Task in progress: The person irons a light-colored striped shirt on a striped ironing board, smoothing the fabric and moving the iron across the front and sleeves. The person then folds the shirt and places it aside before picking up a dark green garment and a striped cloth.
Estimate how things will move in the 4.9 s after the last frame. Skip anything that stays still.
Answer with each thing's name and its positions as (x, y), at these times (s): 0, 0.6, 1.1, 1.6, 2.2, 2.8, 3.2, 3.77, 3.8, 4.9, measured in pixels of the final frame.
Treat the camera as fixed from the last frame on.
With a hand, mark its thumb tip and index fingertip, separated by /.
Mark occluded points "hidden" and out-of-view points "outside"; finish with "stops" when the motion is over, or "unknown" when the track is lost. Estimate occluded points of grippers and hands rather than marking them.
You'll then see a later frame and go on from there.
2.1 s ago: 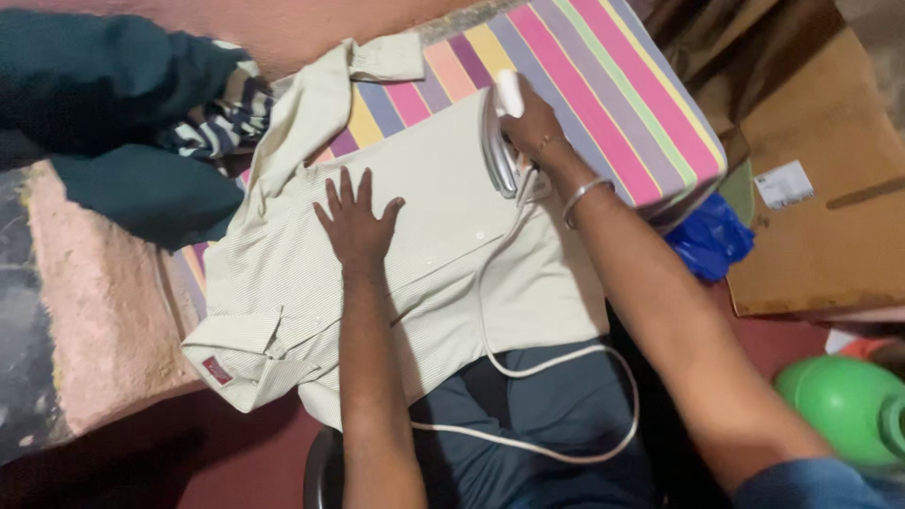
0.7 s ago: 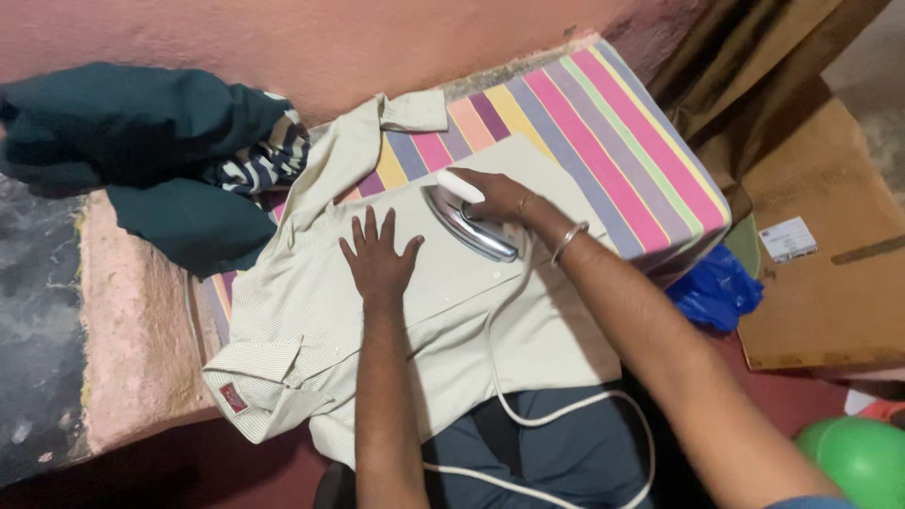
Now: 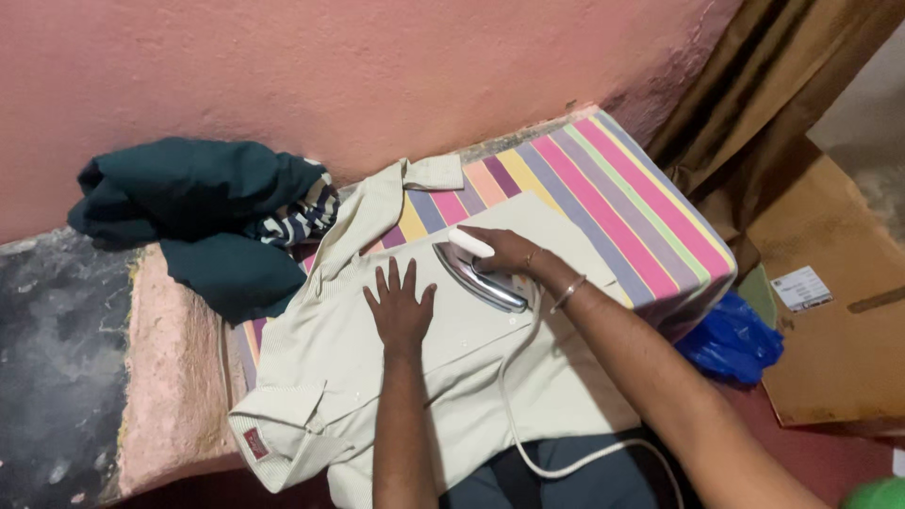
white and chrome electric iron: (479, 271) (478, 272) (464, 274) (449, 288) (435, 293) (422, 295) (417, 291) (423, 299) (423, 300) (409, 296)
left hand: (433, 287)/(412, 262) (354, 334)/(329, 310) (345, 346)/(313, 326) (360, 348)/(317, 324) (340, 348)/(327, 323) (338, 345)/(327, 323) (337, 341)/(321, 320) (338, 334)/(306, 317) (338, 334)/(307, 318) (329, 337)/(305, 325)
right hand: (479, 273)/(457, 227) (477, 271)/(450, 234) (468, 281)/(441, 251) (452, 292)/(436, 272) (436, 296)/(422, 277) (425, 298)/(416, 277) (423, 298)/(415, 276) (424, 305)/(414, 283) (425, 306)/(415, 283) (406, 298)/(407, 277)

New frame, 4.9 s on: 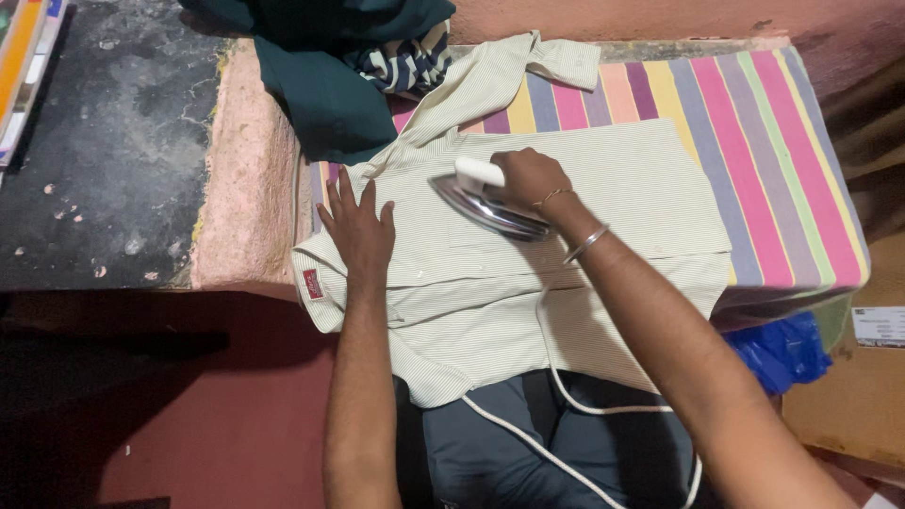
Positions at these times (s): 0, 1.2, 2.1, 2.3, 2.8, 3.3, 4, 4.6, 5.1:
white and chrome electric iron: (491, 198) (437, 200) (421, 199) (423, 220) (420, 227) (533, 202) (725, 201) (701, 240) (679, 194)
left hand: (390, 206)/(369, 184) (367, 236)/(357, 227) (362, 242)/(351, 227) (356, 242)/(346, 221) (349, 244)/(347, 222) stops
right hand: (489, 198)/(495, 177) (436, 198)/(440, 174) (421, 207)/(425, 181) (424, 222)/(419, 191) (423, 234)/(414, 207) (544, 205)/(534, 187) (727, 205)/(749, 191) (696, 230)/(698, 226) (686, 191)/(690, 176)

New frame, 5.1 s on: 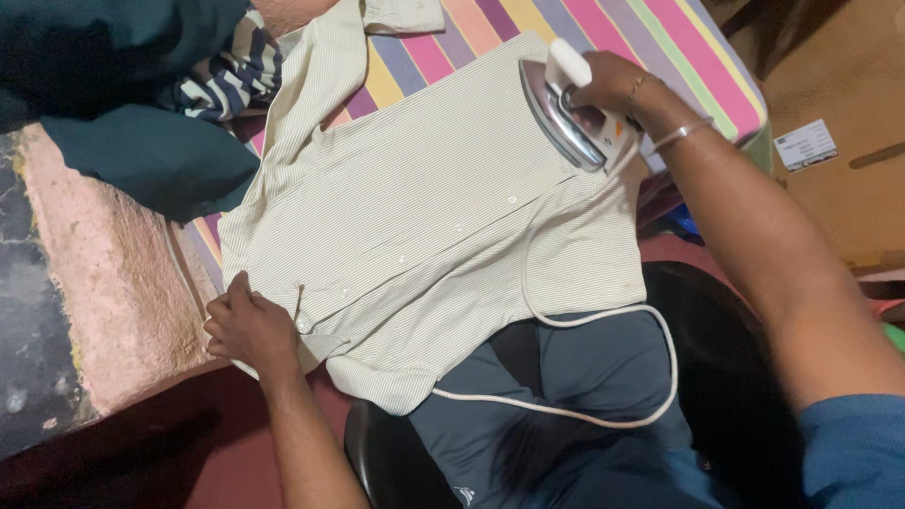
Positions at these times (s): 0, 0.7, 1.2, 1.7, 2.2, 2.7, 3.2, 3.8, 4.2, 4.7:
white and chrome electric iron: (570, 107) (552, 89) (558, 131) (429, 142) (398, 196) (373, 202) (430, 137) (508, 114) (379, 182) (448, 133)
left hand: (256, 298)/(243, 276) (258, 301)/(238, 279) (427, 299)/(401, 257) (441, 309)/(415, 250) (443, 307)/(415, 249) (439, 299)/(423, 262) stops
right hand: (574, 102)/(574, 84) (549, 83)/(553, 72) (551, 128)/(555, 102) (422, 138)/(409, 110) (395, 200)/(387, 172) (369, 212)/(354, 182) (430, 146)/(424, 114) (503, 124)/(504, 93) (373, 192)/(368, 161) (436, 140)/(445, 116)

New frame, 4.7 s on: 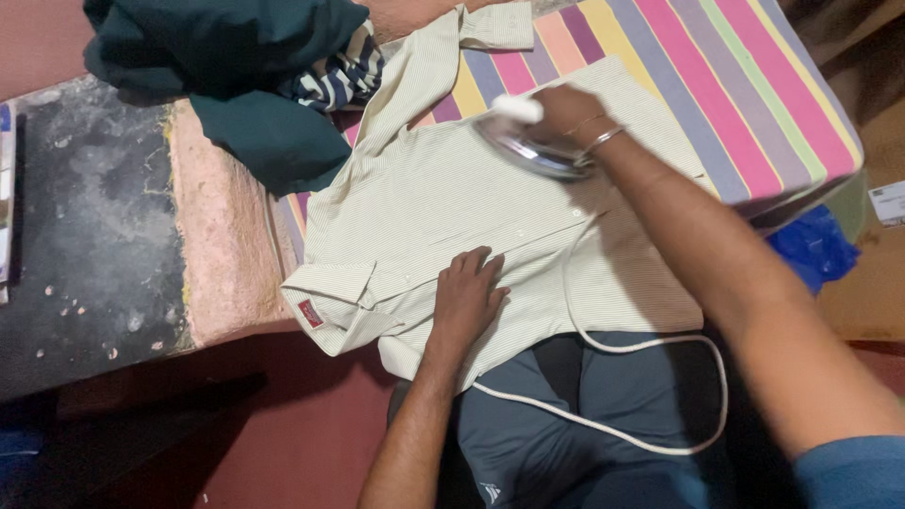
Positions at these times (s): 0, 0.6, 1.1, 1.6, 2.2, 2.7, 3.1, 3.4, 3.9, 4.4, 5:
white and chrome electric iron: (532, 139) (593, 138) (492, 208) (476, 214) (435, 232) (417, 234) (399, 214) (453, 179) (671, 105) (758, 102) (791, 106)
left hand: (506, 292)/(500, 257) (385, 262)/(351, 249) (411, 265)/(350, 242) (447, 274)/(388, 232) (385, 259)/(359, 238) (368, 264)/(353, 240) (369, 263)/(349, 242) (374, 269)/(354, 250) (380, 269)/(354, 251) (385, 270)/(358, 250) (373, 270)/(360, 254)
right hand: (520, 144)/(531, 123) (588, 136)/(592, 110) (495, 207)/(485, 186) (482, 212)/(472, 191) (444, 230)/(436, 208) (432, 232)/(416, 209) (406, 218)/(395, 190) (453, 185)/(450, 161) (655, 108)/(683, 80) (745, 98)/(782, 84) (609, 274)/(604, 255)

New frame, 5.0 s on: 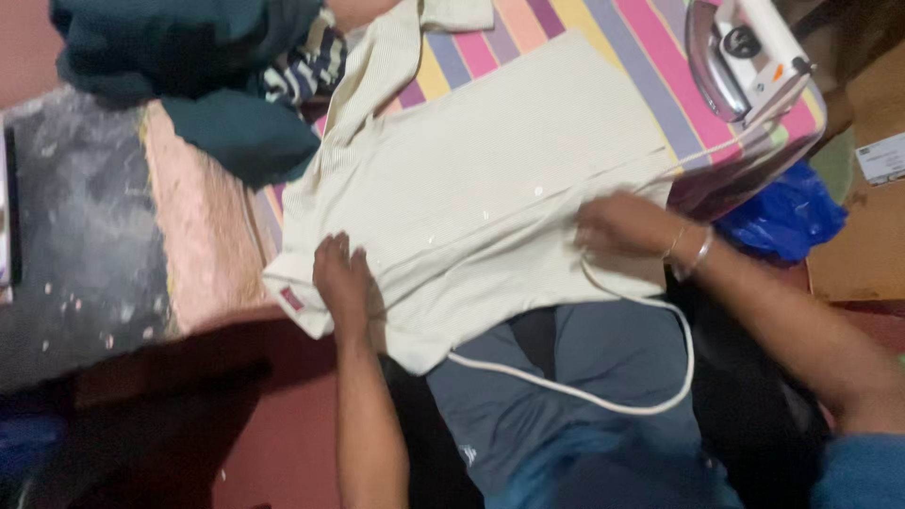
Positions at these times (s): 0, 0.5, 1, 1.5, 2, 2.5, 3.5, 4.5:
light striped button-up shirt: (467, 202) (461, 205) (471, 206) (477, 211) (476, 209) (439, 276) (374, 113) (362, 111)
left hand: (358, 250)/(345, 234) (368, 317)/(347, 331) (350, 296)/(350, 291) (340, 311)/(326, 299) (274, 296)/(261, 303) (22, 462)/outside (331, 242)/(298, 237) (385, 268)/(374, 293)
right hand: (583, 244)/(579, 226) (680, 221)/(690, 215) (644, 207)/(670, 213) (667, 184)/(659, 170) (684, 160)/(683, 156) (646, 119)/(650, 108) (614, 131)/(623, 101) (608, 140)/(616, 120)

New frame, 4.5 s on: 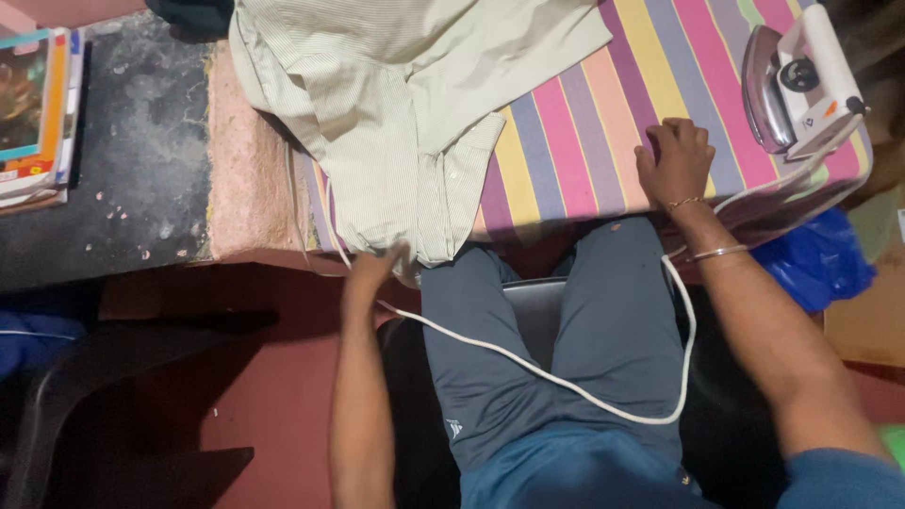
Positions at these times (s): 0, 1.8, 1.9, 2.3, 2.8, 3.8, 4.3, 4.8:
light striped button-up shirt: (403, 92) (389, 90) (402, 71) (409, 67) (415, 63) (462, 43) (451, 59) (450, 61)
left hand: (401, 246)/(386, 269) (389, 173)/(388, 176) (283, 36)/(292, 17) (379, 189)/(345, 137) (331, 124)/(286, 110) (453, 98)/(442, 67) (381, 95)/(350, 91) (388, 102)/(366, 94)

